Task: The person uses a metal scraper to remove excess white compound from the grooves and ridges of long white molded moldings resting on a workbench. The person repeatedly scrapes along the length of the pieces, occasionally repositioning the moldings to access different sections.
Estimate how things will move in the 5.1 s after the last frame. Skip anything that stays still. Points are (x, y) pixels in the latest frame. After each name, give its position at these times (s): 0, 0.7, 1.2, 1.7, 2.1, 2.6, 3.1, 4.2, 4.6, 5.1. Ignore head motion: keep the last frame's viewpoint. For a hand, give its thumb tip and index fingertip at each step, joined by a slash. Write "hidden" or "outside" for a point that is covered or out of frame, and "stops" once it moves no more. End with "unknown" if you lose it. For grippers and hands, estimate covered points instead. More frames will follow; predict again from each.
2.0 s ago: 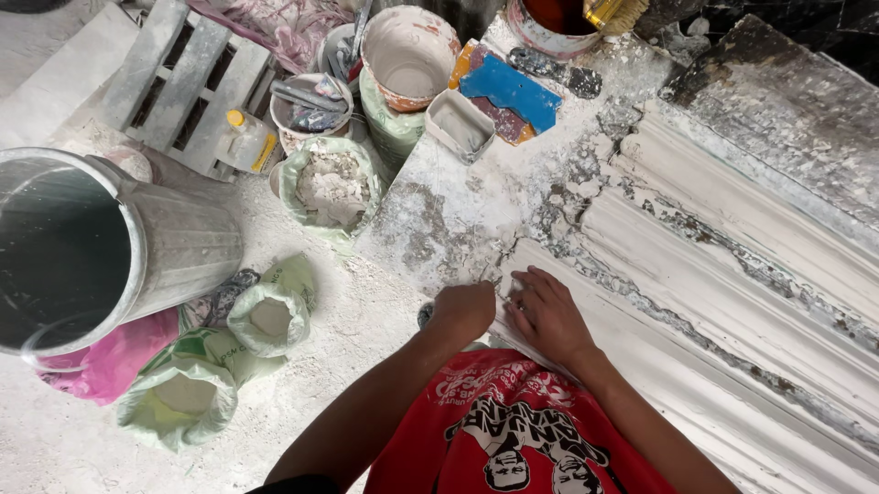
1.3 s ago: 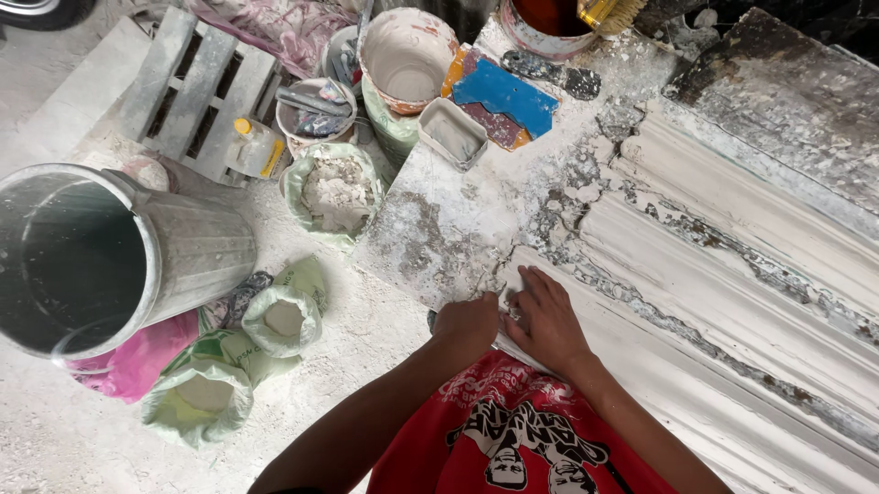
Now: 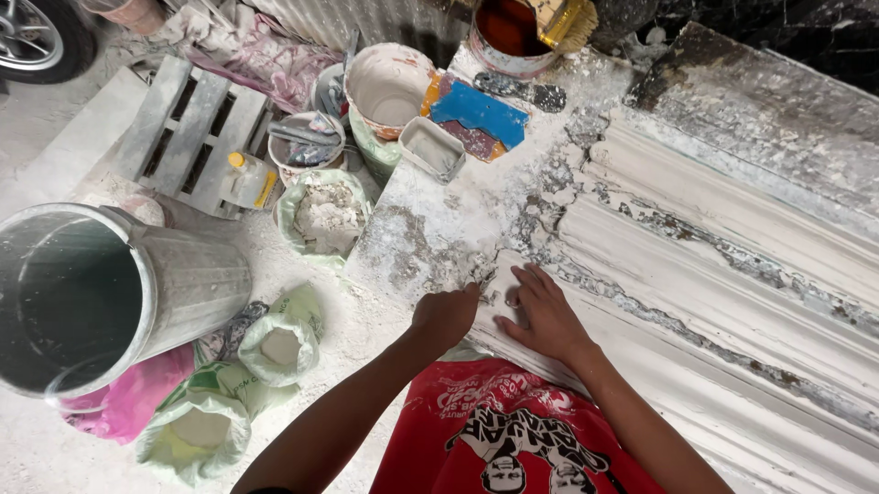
metal scraper with rounded blade: hidden hidden hidden (430, 273) (433, 316) (462, 283) (451, 291) (457, 264) (455, 241) (358, 184)
left hand: (467, 304)/(465, 299) (473, 298)/(466, 297) (475, 287)/(470, 280) (422, 308)/(421, 271) (420, 351)/(428, 325) (449, 320)/(456, 299) (446, 317)/(453, 298) (459, 286)/(457, 281) (453, 260)/(451, 252) (367, 205)/(353, 187)
right hand: (498, 320)/(517, 304) (487, 319)/(508, 306) (496, 313)/(514, 300) (545, 306)/(560, 294) (484, 287)/(479, 251) (514, 298)/(513, 274) (510, 303)/(510, 281) (512, 299)/(518, 280) (513, 295)/(517, 276) (528, 303)/(537, 279)

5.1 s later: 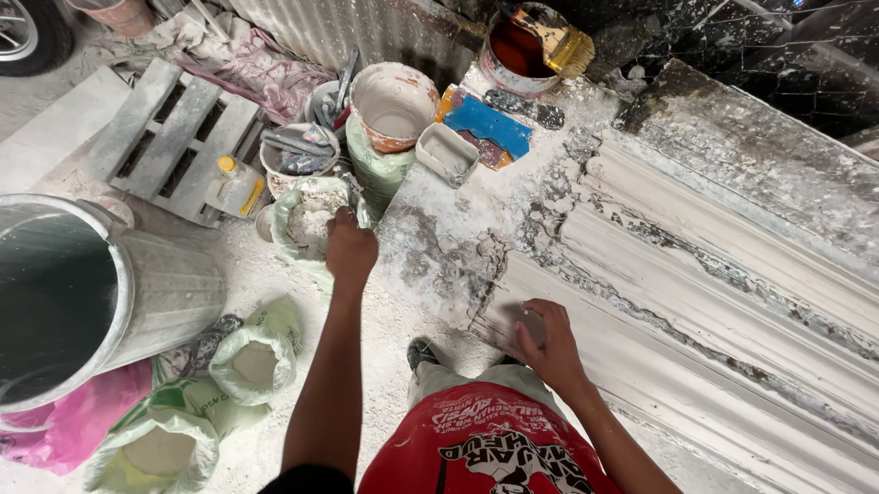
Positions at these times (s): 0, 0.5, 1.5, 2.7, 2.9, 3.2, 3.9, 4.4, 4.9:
metal scraper with rounded blade: (356, 209) (423, 234) (485, 265) (506, 321) (511, 309) (541, 340) (555, 340) (548, 334) (502, 310)
left hand: (363, 229)/(350, 211) (427, 266)/(420, 230) (472, 293)/(467, 270) (490, 340)/(484, 320) (506, 342)/(499, 328) (520, 362)/(516, 337) (520, 346)/(522, 330) (516, 335)/(515, 323) (490, 331)/(488, 316)
right hand: (519, 326)/(527, 304) (528, 335)/(535, 313) (615, 427)/(613, 411) (544, 379)/(539, 355) (537, 376)/(539, 341) (554, 382)/(549, 341) (563, 355)/(551, 338) (553, 347)/(544, 332) (518, 325)/(511, 309)

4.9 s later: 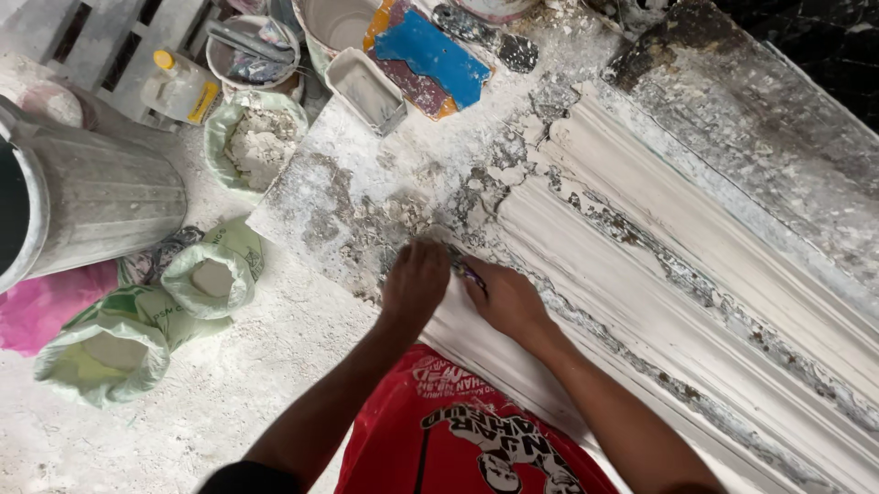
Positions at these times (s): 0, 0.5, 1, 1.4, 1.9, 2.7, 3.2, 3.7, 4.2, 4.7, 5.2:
metal scraper with rounded blade: (463, 268) (450, 247) (425, 233) (458, 246) (414, 210) (357, 174) (371, 230) (291, 191) (368, 198) (424, 205) (342, 191)
left hand: (452, 284)/(453, 268) (411, 245)/(422, 214) (433, 261)/(446, 260) (430, 266)/(430, 246) (400, 252)/(407, 216) (363, 202)/(364, 181) (368, 263)/(375, 248) (286, 207)/(286, 193) (335, 242)/(350, 199) (389, 233)/(406, 219) (321, 209)/(328, 185)
right hand: (475, 287)/(473, 267) (453, 258)/(455, 234) (476, 337)/(482, 292) (578, 375)/(601, 359) (549, 411)/(568, 402) (521, 338)/(536, 318) (513, 334)/(524, 318) (514, 333)/(526, 314) (528, 367)/(545, 352) (531, 363)/(546, 347) (523, 393)/(537, 381)

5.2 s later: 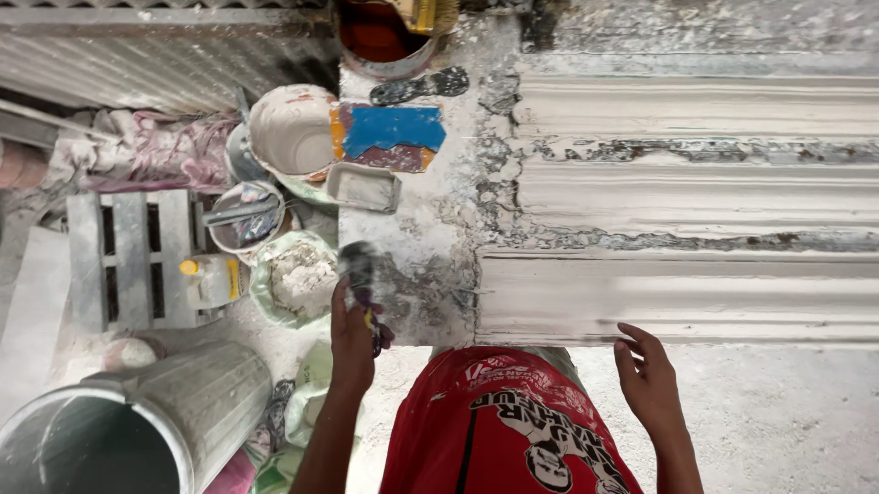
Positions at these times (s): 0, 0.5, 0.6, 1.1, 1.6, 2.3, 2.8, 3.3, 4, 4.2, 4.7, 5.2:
metal scraper with rounded blade: (361, 281) (432, 285) (453, 267) (574, 267) (568, 267) (550, 266) (587, 264) (740, 265) (794, 269) (764, 268) (836, 270) (867, 270)
left hand: (355, 305)/(348, 284) (436, 308)/(440, 294) (449, 298)/(438, 269) (533, 274)/(554, 259) (533, 269)/(543, 259) (519, 263)/(527, 256) (556, 259)/(566, 251) (707, 261)/(705, 260) (765, 266)/(757, 264) (733, 267)/(731, 261) (807, 266)/(809, 263) (829, 264)/(828, 258)
right hand: (616, 343)/(621, 325) (600, 318)/(603, 296) (609, 326)/(613, 306) (627, 364)/(642, 343) (623, 358)/(634, 337) (660, 379)/(669, 363) (678, 380)/(687, 365) (746, 344)/(770, 323) (778, 328)/(806, 305) (784, 328)/(811, 304) (799, 326)/(826, 303) (802, 344)/(820, 317)

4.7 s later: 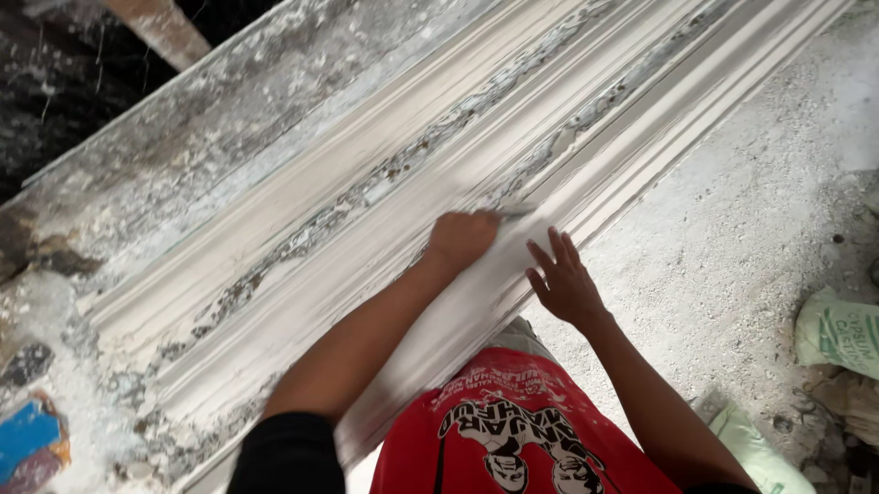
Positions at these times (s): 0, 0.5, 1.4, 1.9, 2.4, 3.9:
metal scraper with rounded blade: (510, 211) (534, 189) (670, 67) (689, 51) (740, 14) outside
left hand: (488, 225)/(492, 218) (507, 205)/(506, 200) (646, 86)/(649, 75) (655, 73)/(664, 57) (710, 32)/(718, 18) outside
right hand: (524, 270)/(527, 238) (535, 284)/(534, 249) (702, 185)/(705, 165) (743, 159)/(743, 146) (792, 101)/(793, 89) outside

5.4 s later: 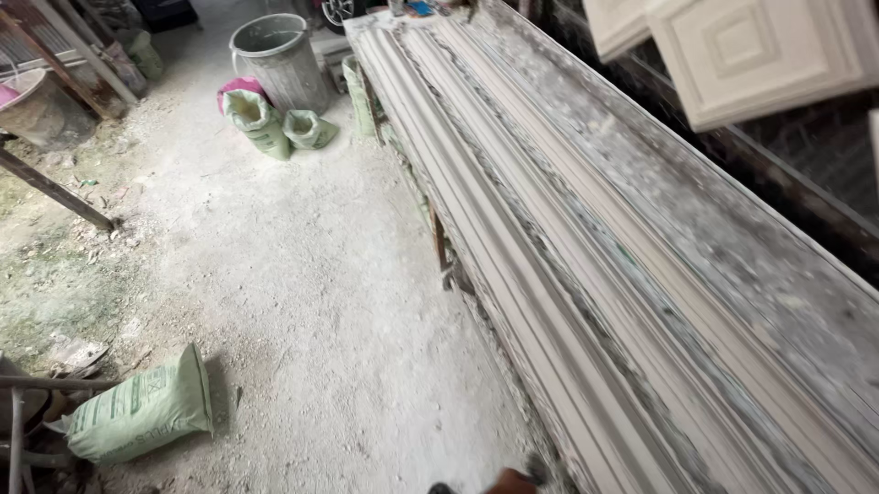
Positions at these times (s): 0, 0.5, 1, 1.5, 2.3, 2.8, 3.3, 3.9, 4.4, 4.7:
metal scraper with rounded blade: hidden (472, 398) (359, 372) (354, 312) (321, 205) (334, 185) (342, 161) (359, 87) (373, 84) (371, 78)
left hand: (540, 465)/(537, 464) (463, 402)/(464, 397) (368, 364)/(358, 368) (365, 300)/(355, 307) (327, 205)/(321, 212) (342, 180)/(338, 184) (344, 154)/(339, 159) (359, 99)/(356, 91) (374, 95)/(372, 89) (371, 90)/(369, 81)

